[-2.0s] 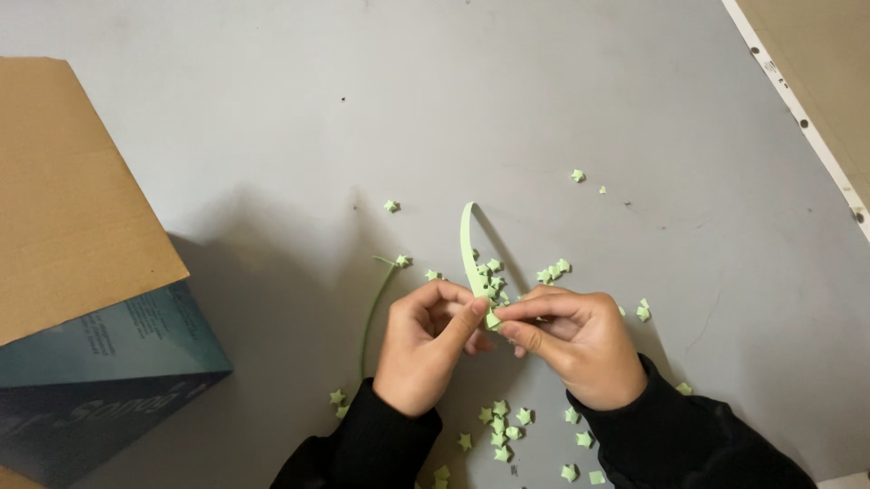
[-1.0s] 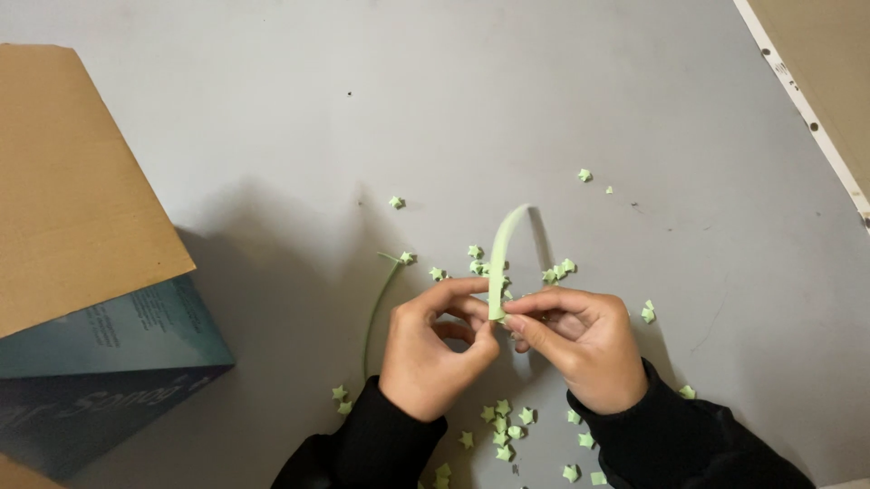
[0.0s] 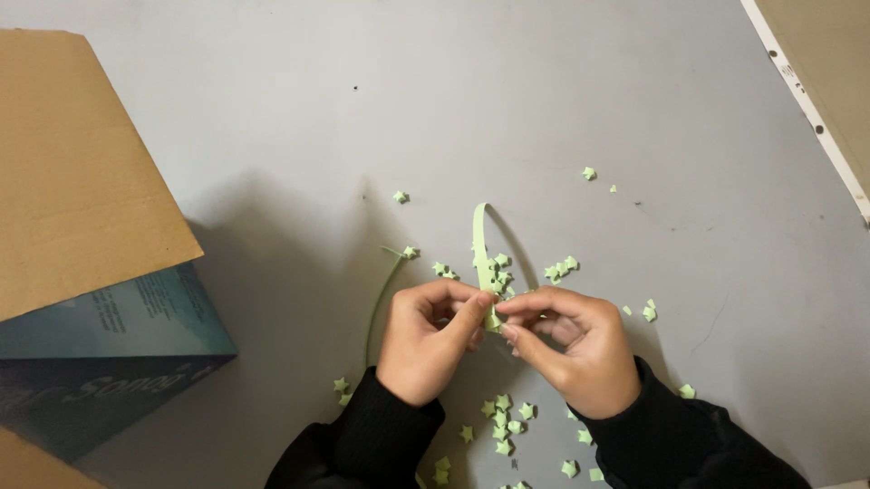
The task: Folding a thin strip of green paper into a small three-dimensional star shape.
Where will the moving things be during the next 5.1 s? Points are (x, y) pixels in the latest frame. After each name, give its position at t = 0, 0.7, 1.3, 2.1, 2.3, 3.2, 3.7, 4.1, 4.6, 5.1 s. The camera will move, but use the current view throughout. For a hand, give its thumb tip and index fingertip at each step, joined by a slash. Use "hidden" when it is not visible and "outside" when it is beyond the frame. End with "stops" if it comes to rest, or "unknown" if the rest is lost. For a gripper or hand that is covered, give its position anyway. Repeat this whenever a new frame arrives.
left hand: (491, 294)/(494, 311) (489, 292)/(492, 308) (495, 315)/(500, 290) (489, 326)/(501, 294) (491, 307)/(500, 300) (498, 302)/(502, 307) (501, 307)/(499, 308) (496, 303)/(492, 306) (501, 307)/(494, 323) (500, 317)/(507, 294)
right hand: (506, 329)/(499, 316) (505, 328)/(500, 318) (512, 318)/(507, 310) (508, 320)/(503, 312) (511, 319)/(505, 312) (511, 319)/(507, 314) (513, 318)/(507, 309) (512, 318)/(510, 307) (514, 317)/(511, 307) (515, 316)/(516, 302)

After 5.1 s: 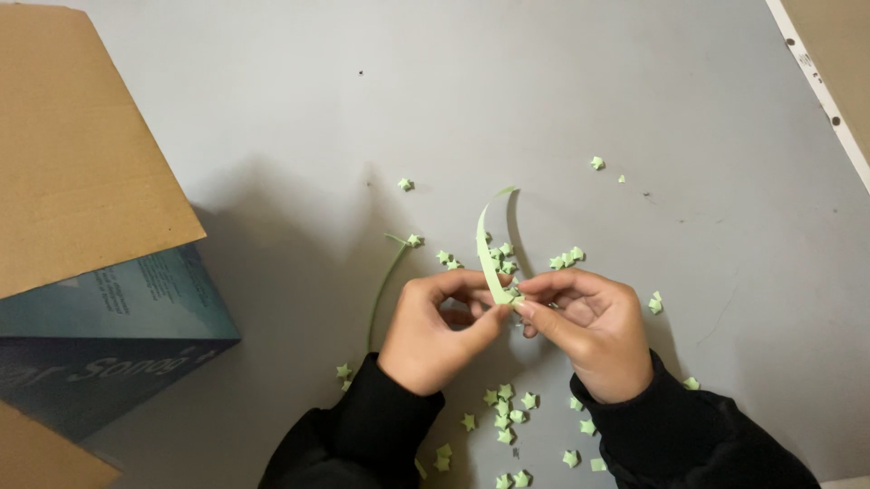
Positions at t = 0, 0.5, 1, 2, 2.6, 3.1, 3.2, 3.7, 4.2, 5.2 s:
left hand: (505, 308)/(513, 285) (499, 313)/(514, 279) (501, 289)/(503, 291) (495, 282)/(493, 295) stops
right hand: (520, 307)/(521, 293) (516, 310)/(518, 296) (521, 308)/(516, 300) (510, 312)/(506, 301) stops

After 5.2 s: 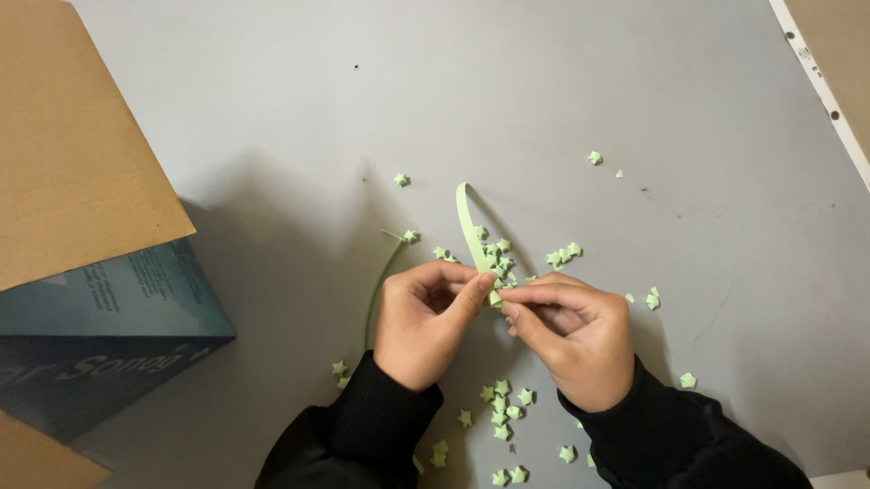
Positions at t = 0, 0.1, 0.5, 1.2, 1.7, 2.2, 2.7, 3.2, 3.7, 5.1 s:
light green paper strip: (476, 247) (476, 247) (485, 239) (492, 258) (481, 255) (490, 258) (490, 257) (494, 259) (500, 259) (539, 344)
left hand: (491, 276)/(490, 288) (491, 277)/(490, 287) (502, 290)/(503, 298) (515, 301)/(517, 302) (505, 297)/(506, 291) (507, 309)/(509, 303) (507, 305)/(512, 300) (510, 310)/(512, 303) (513, 324)/(519, 305) (505, 290)/(509, 285)
right hand: (509, 309)/(501, 299) (510, 309)/(501, 300) (512, 304)/(510, 282) (516, 306)/(514, 289) (510, 306)/(514, 282) (516, 307)/(518, 301) stops

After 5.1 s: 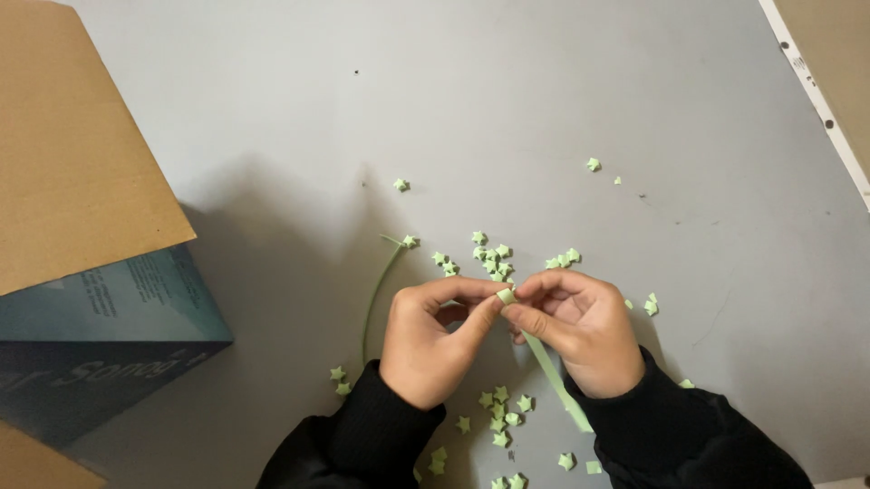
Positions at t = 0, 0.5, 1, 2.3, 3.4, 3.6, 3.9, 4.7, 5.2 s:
light green paper strip: (538, 350) (510, 295) (510, 295) (517, 318) (507, 300) (506, 304) (510, 307) stops
left hand: (504, 297)/(508, 292) (496, 295)/(507, 284) (504, 299)/(509, 292) (510, 319)/(517, 313) (491, 290)/(501, 298) (494, 293)/(505, 302) (501, 298)/(509, 303) (507, 300)/(509, 284) (504, 303)/(510, 294)
right hand: (509, 312)/(519, 302) (514, 303)/(514, 293) (514, 304)/(515, 299) (519, 323)/(531, 323) (517, 305)/(515, 295) (518, 308)/(516, 301) (517, 310)/(519, 306) (521, 303)/(516, 292) (522, 304)/(519, 299)

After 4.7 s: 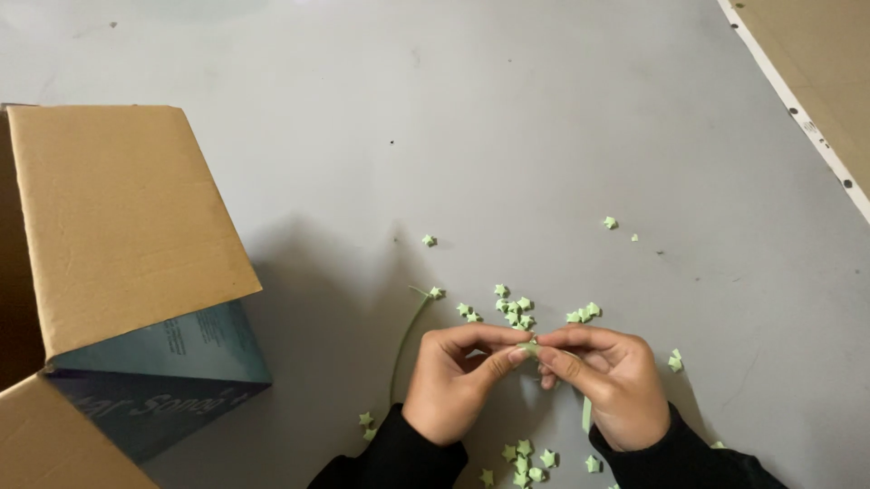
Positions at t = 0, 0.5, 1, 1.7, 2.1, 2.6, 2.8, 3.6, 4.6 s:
left hand: (528, 352)/(529, 337) (525, 355)/(531, 346) (530, 359)/(541, 354) (523, 347)/(530, 346) (532, 354)/(548, 356) (528, 348)/(534, 342) (536, 353)/(540, 341) (531, 337)/(532, 333) (539, 355)/(544, 338)
right hand: (543, 356)/(537, 344) (543, 357)/(540, 351) (542, 361)/(553, 356) (543, 358)/(546, 351) (543, 360)/(561, 354) (547, 351)/(548, 343) (545, 356)/(549, 341) (546, 351)/(548, 334) (551, 346)/(562, 334)

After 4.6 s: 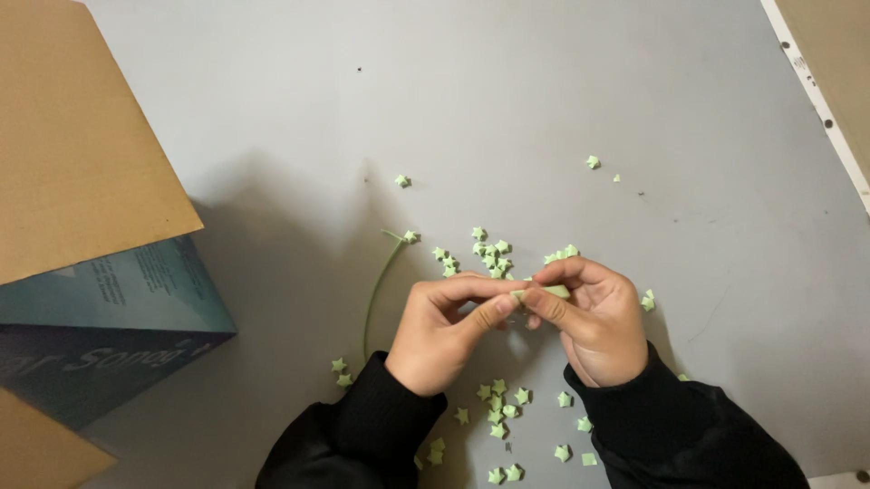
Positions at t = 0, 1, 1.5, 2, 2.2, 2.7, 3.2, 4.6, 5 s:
light green paper strip: (521, 296) (523, 301) (514, 290) (514, 305) (519, 298) (515, 293) (517, 319) (519, 297) (508, 288)
left hand: (515, 300)/(521, 283) (517, 302)/(535, 284) (502, 283)/(509, 284) (507, 300)/(528, 299) (509, 304)/(528, 292) (509, 293)/(512, 285) (514, 307)/(531, 305) (511, 300)/(524, 303) (507, 290)/(508, 281)
right hand: (527, 292)/(539, 279) (525, 304)/(535, 278) (525, 300)/(527, 279) (525, 308)/(528, 288) (523, 303)/(527, 286) (528, 300)/(528, 281) (525, 318)/(528, 289) (524, 305)/(534, 284) (529, 301)/(527, 279)

